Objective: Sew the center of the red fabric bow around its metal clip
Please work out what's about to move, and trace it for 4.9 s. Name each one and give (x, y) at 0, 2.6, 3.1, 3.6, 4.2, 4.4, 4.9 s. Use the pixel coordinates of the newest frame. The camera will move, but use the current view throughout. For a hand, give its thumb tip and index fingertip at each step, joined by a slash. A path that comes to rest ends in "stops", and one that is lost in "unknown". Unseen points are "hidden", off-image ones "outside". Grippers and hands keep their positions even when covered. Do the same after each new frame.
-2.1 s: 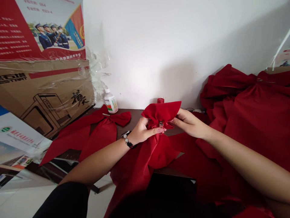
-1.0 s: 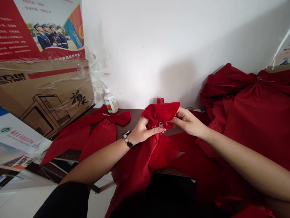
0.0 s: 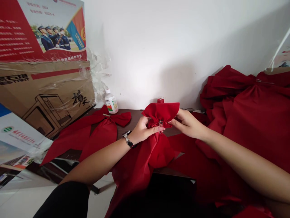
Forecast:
red fabric bow with metal clip: (153, 140) (148, 142) (147, 144) (147, 145) (148, 144) (148, 143) (151, 134)
left hand: (165, 129)/(161, 123) (158, 118)/(153, 114) (160, 121)/(153, 117) (162, 125)/(156, 122) (163, 125)/(156, 121) (164, 125)/(156, 120) (165, 114)/(160, 109)

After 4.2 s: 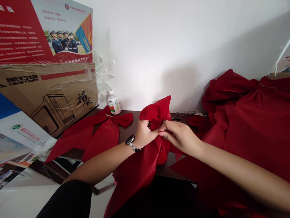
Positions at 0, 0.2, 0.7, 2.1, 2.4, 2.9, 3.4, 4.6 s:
red fabric bow with metal clip: (150, 145) (150, 144) (154, 135) (154, 144) (154, 140) stops
left hand: (165, 127)/(159, 123) (166, 127)/(158, 122) (168, 116)/(162, 110) (165, 124)/(162, 122) (167, 123)/(165, 118) (167, 123)/(166, 117) (166, 122)/(166, 118) (166, 122)/(168, 119)
right hand: (160, 134)/(162, 135) (159, 131)/(162, 132) (163, 119)/(163, 118) (162, 123)/(167, 123) (168, 114)/(168, 118) (174, 111)/(170, 108) (173, 117)/(169, 107) (169, 121)/(171, 121)

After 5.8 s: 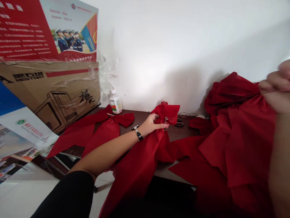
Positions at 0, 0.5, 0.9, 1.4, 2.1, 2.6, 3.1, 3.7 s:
sewing needle with red thread: (188, 102) (182, 105) (176, 108) (173, 118) hidden hidden hidden hidden

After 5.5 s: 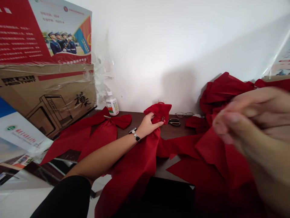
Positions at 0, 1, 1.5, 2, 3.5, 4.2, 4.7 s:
red fabric bow with metal clip: (150, 139) (150, 142) (150, 142) (151, 144) (154, 145) stops
left hand: (164, 122)/(161, 116) (164, 124)/(159, 127) (164, 124)/(158, 127) (168, 128)/(159, 124) (166, 130)/(167, 126) (167, 131)/(169, 130) (166, 128)/(166, 126)
right hand: (210, 115)/(212, 113) (163, 133)/(164, 129) (163, 133)/(163, 129) (161, 130)/(164, 128) (173, 124)/(171, 124) (168, 127)/(172, 131) (166, 121)/(169, 124)

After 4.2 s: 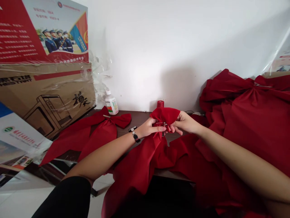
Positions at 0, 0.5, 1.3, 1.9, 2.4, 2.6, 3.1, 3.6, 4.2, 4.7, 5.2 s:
red fabric bow with metal clip: (154, 143) (154, 142) (155, 141) (155, 141) (155, 140) (154, 139) (152, 144) (149, 147) (151, 144) (150, 146) (151, 149)
sewing needle with red thread: hidden hidden (207, 88) hidden hidden hidden (164, 124) (163, 126) (167, 123) (165, 124) (164, 121)
left hand: (167, 129)/(169, 129) (166, 127)/(166, 125) (166, 125)/(166, 123) (166, 126)/(167, 125) (165, 124)/(167, 124) (165, 124)/(167, 126) (156, 124)/(162, 125) (153, 125)/(155, 124) (165, 126)/(158, 117) (159, 126)/(161, 119) (160, 131)/(165, 128)
right hand: (168, 126)/(172, 130) (166, 120)/(169, 122) (210, 83)/(210, 85) (224, 82)/(223, 77) (207, 91)/(205, 86) (203, 93)/(201, 89) (165, 125)/(166, 124) (164, 130)/(164, 130) (168, 126)/(170, 128) (167, 126)/(168, 128) (164, 123)/(165, 125)

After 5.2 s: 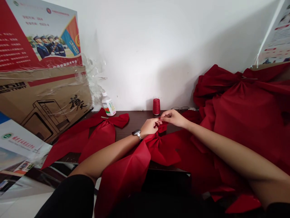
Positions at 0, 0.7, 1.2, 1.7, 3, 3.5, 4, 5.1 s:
sewing needle with red thread: (160, 118) (160, 117) hidden hidden (160, 101) (158, 99) hidden hidden
left hand: (156, 129)/(162, 126) (159, 129)/(158, 127) (160, 125)/(160, 128) (162, 126)/(162, 127) (159, 130)/(158, 129) (159, 130)/(159, 129) (159, 130)/(160, 126) (154, 125)/(156, 121)
right hand: (160, 120)/(161, 122) (163, 119)/(166, 121) (161, 127)/(159, 128) (161, 126)/(159, 127) (157, 104)/(159, 104) (159, 102)/(158, 100) (156, 122)/(152, 120) (164, 128)/(164, 122)

